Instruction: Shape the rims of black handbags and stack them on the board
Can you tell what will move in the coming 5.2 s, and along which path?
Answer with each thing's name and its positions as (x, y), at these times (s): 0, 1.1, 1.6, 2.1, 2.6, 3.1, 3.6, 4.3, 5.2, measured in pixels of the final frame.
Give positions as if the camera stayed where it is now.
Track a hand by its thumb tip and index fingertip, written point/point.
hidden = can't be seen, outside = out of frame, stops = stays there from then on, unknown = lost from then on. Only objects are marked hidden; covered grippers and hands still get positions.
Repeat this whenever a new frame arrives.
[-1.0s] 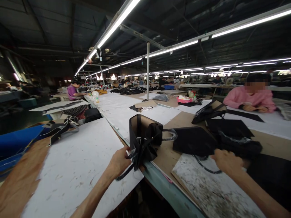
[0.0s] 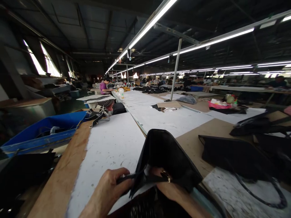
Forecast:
black handbag with tan-backed panels and gold buckle: (163, 165) (134, 153) (138, 152) (138, 161) (144, 164) (147, 159) (148, 156) (148, 158) (146, 159)
left hand: (134, 177)/(130, 185) (125, 189)/(125, 195) unknown
right hand: (153, 175)/(149, 173) (162, 157)/(163, 145) (154, 143)/(157, 132) (156, 147)/(155, 145) (163, 147)/(156, 140) (170, 146)/(168, 147) (170, 147)/(166, 147) (169, 141)/(167, 135) (163, 138)/(161, 136)

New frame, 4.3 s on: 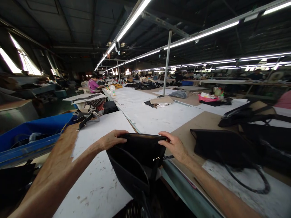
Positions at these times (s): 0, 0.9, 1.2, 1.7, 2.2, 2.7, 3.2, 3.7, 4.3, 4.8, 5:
black handbag with tan-backed panels and gold buckle: (137, 163) (136, 165) (136, 164) (135, 164) (135, 164) (135, 164) (135, 164) (137, 164) (136, 170) (134, 172) (131, 172)
left hand: (127, 142)/(132, 137) (127, 142)/(131, 140) (127, 141)/(132, 139) (127, 141)/(130, 141) (127, 141)/(129, 141) (127, 137)/(126, 142) (126, 137)/(127, 142) (126, 137)/(127, 141) (131, 135)/(134, 137) (134, 134)/(135, 125) (123, 134)/(123, 127)
right hand: (161, 141)/(158, 135) (154, 139)/(152, 136) (154, 137)/(153, 138) (144, 135)/(147, 138) (135, 135)/(137, 137) (131, 135)/(133, 138) (150, 136)/(153, 140) (159, 138)/(157, 139) (158, 162)/(162, 169) (136, 147)/(137, 139) (132, 139)/(132, 132)

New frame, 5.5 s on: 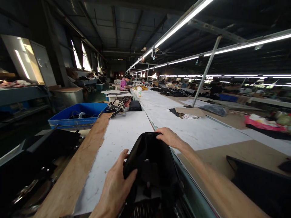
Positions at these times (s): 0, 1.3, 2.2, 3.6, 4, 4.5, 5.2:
black handbag with tan-backed panels and gold buckle: (150, 168) (155, 166) (161, 165) (159, 163) (158, 165) stops
left hand: (133, 168)/(128, 150) (132, 148)/(135, 147) (135, 146)/(145, 142) (168, 144)/(168, 144) (167, 144)/(169, 148) (168, 145)/(169, 148) (162, 144)/(163, 147)
right hand: (160, 137)/(159, 139) (181, 152)/(180, 153) (185, 152)/(183, 154) (185, 151)/(183, 154) (181, 152)/(183, 155) (177, 147)/(180, 155) (171, 143)/(173, 150)

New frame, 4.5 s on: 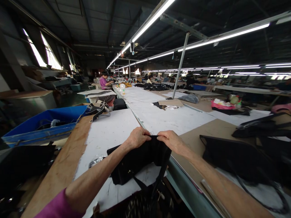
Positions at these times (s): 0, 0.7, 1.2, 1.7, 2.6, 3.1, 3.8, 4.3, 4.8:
black handbag with tan-backed panels and gold buckle: (141, 159) (140, 159) (138, 159) (141, 161) (173, 160) (173, 158) (144, 159) stops
left hand: (149, 138)/(151, 140) (144, 138)/(146, 140) (116, 146)/(121, 146) (115, 148)/(119, 151) (115, 151)/(117, 137) (148, 161)/(143, 144) (119, 139)/(127, 130) (135, 135)/(140, 131) (150, 144)/(151, 141)
right hand: (158, 138)/(161, 144) (152, 135)/(154, 141) (151, 135)/(157, 141) (158, 140)/(163, 146) (167, 135)/(168, 137) unknown

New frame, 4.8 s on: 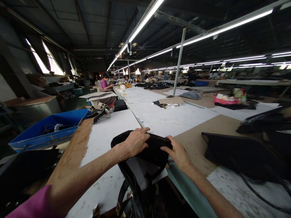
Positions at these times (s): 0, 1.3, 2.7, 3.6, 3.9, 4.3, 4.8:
black handbag with tan-backed panels and gold buckle: (142, 160) (142, 159) (137, 160) (134, 159) (136, 160) stops
left hand: (146, 145)/(148, 141) (135, 133)/(135, 135) (127, 139)/(128, 132) (125, 140)/(126, 136) (126, 138)/(128, 139) (125, 139)/(127, 140) (127, 138)/(129, 138)
right hand: (163, 147)/(164, 142) (161, 138)/(160, 135) (150, 131)/(151, 134) (147, 134)/(141, 129) (151, 136)/(144, 132) stops

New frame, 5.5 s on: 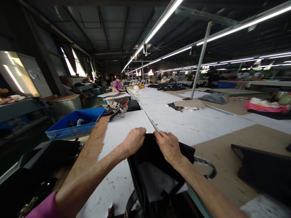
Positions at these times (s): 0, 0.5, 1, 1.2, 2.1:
left hand: (142, 136)/(144, 139) (142, 136)/(146, 136) (148, 136)/(149, 137) stops
right hand: (157, 137)/(155, 134) (155, 134)/(153, 135) (153, 133)/(152, 136) (159, 136)/(160, 139) (184, 147)/(190, 154)

